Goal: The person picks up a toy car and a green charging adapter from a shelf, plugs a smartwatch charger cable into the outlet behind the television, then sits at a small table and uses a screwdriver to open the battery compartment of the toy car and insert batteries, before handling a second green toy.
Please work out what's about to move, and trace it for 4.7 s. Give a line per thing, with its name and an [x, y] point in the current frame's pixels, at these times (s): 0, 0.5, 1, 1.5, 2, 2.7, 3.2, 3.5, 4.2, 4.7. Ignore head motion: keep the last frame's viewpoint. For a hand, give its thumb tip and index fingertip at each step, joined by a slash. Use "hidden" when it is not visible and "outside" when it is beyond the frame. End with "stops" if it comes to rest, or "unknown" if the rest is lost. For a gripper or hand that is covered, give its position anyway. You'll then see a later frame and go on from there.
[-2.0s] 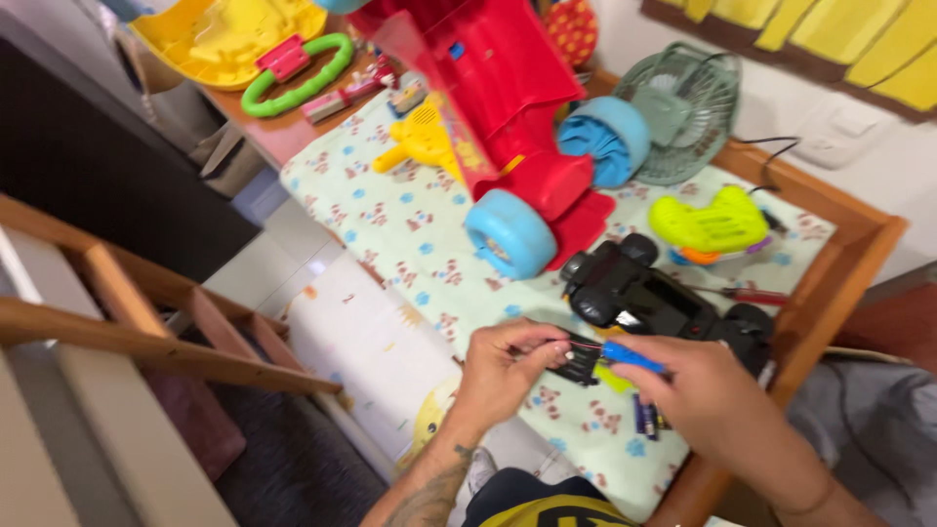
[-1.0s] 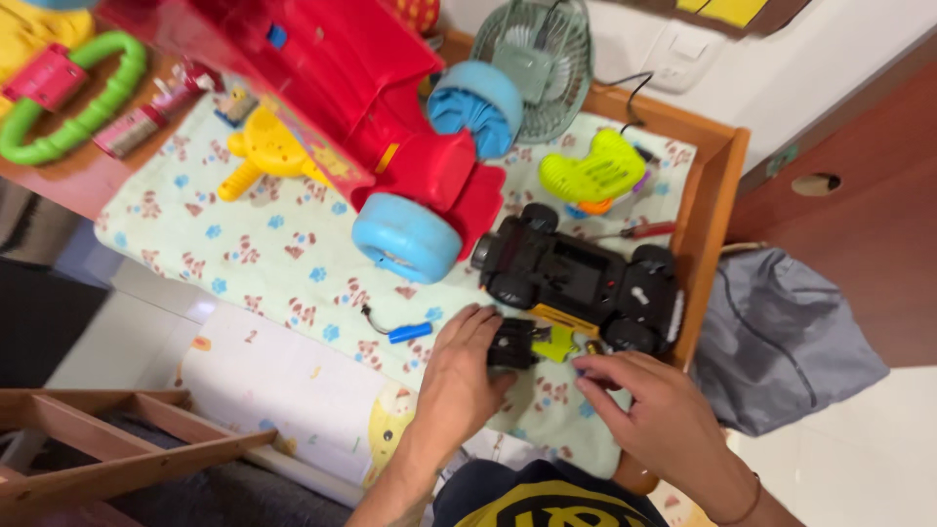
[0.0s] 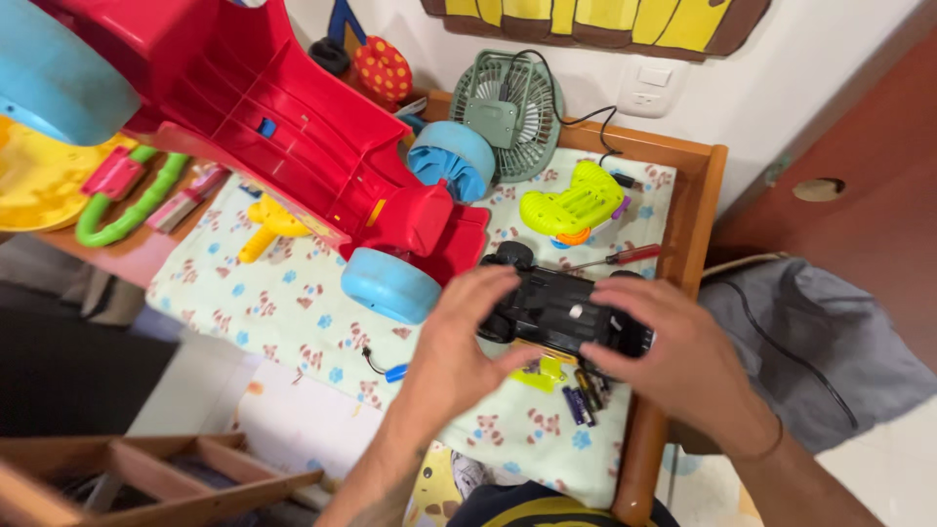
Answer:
black and yellow toy car: [564, 310] [540, 306] [539, 307] [544, 308] [544, 307] [550, 310] stops
black battery cover: [556, 310] [533, 299] [530, 302] [551, 309] [549, 302] hidden hidden hidden hidden hidden
red-handled screwdriver: [618, 258] [618, 258] [618, 258] [618, 258] [618, 258] [618, 258] [654, 245] [685, 234] [620, 273] [616, 271]
left hand: [538, 355]/[516, 280] [519, 350]/[506, 276] [518, 351]/[508, 277] [550, 361]/[555, 294] [546, 361]/[559, 295] [540, 361]/[561, 297] [542, 360]/[573, 298] [538, 357]/[571, 301] [551, 363]/[569, 305] [556, 365]/[571, 303]
right hand: [592, 352]/[601, 300] [559, 337]/[566, 294] [551, 340]/[556, 296] [561, 344]/[581, 293] [560, 343]/[592, 298] [632, 299]/[649, 277] [619, 260]/[619, 253] [693, 241]/[703, 219] [618, 270]/[628, 260] [610, 270]/[630, 245]

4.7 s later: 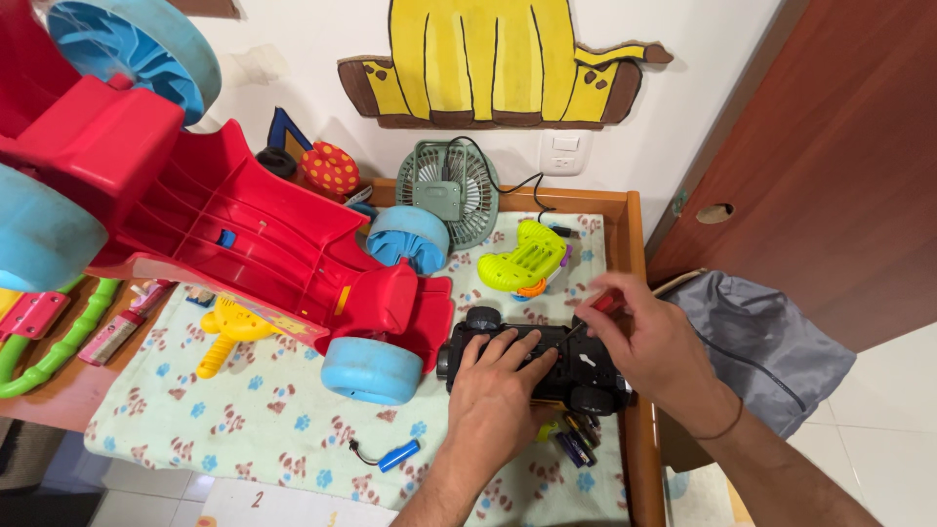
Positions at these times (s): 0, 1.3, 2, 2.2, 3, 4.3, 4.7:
black and yellow toy car: [536, 363] [537, 363] [538, 364] [538, 362] [541, 359] [717, 343] [717, 329]
red-handled screwdriver: [589, 313] [580, 303] [577, 309] [583, 298] [572, 296] [551, 292] [551, 292]
left hand: [553, 412]/[553, 350] [551, 413]/[554, 351] [552, 416]/[553, 351] [548, 416]/[553, 352] [526, 402]/[548, 319] [739, 353]/[690, 328] [785, 368]/[756, 334]
right hand: [583, 313]/[594, 288] [563, 304]/[558, 264] [561, 321]/[547, 282] [562, 306]/[566, 259] [584, 291]/[587, 276] [753, 389]/[749, 379] [758, 377]/[752, 363]

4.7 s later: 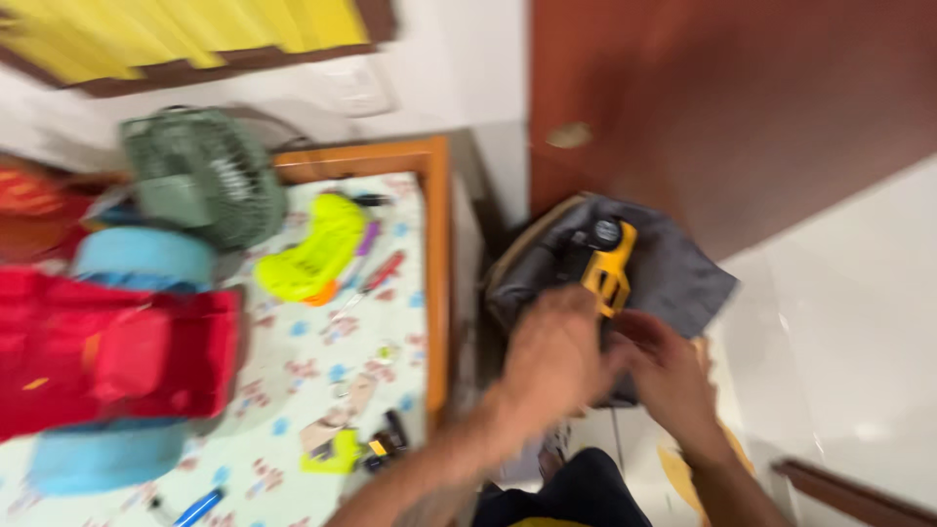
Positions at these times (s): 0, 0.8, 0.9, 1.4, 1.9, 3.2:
lime green plastic toy: [315, 252] [303, 260] [303, 252] [232, 422] [226, 416] [226, 416]
bunch of AA batteries: [385, 442] [385, 442] [385, 442] [385, 442] [385, 442] [317, 405]
left hand: [620, 350]/[593, 310] [244, 504]/[228, 489] [237, 512]/[222, 497] outside/[183, 500] [239, 516]/[218, 512] [223, 476]/[230, 437]
right hand: [620, 338]/[621, 317] [289, 314]/[313, 256] [286, 302]/[309, 250] [263, 487]/[236, 439] [370, 479]/[374, 455] [267, 451]/[268, 433]

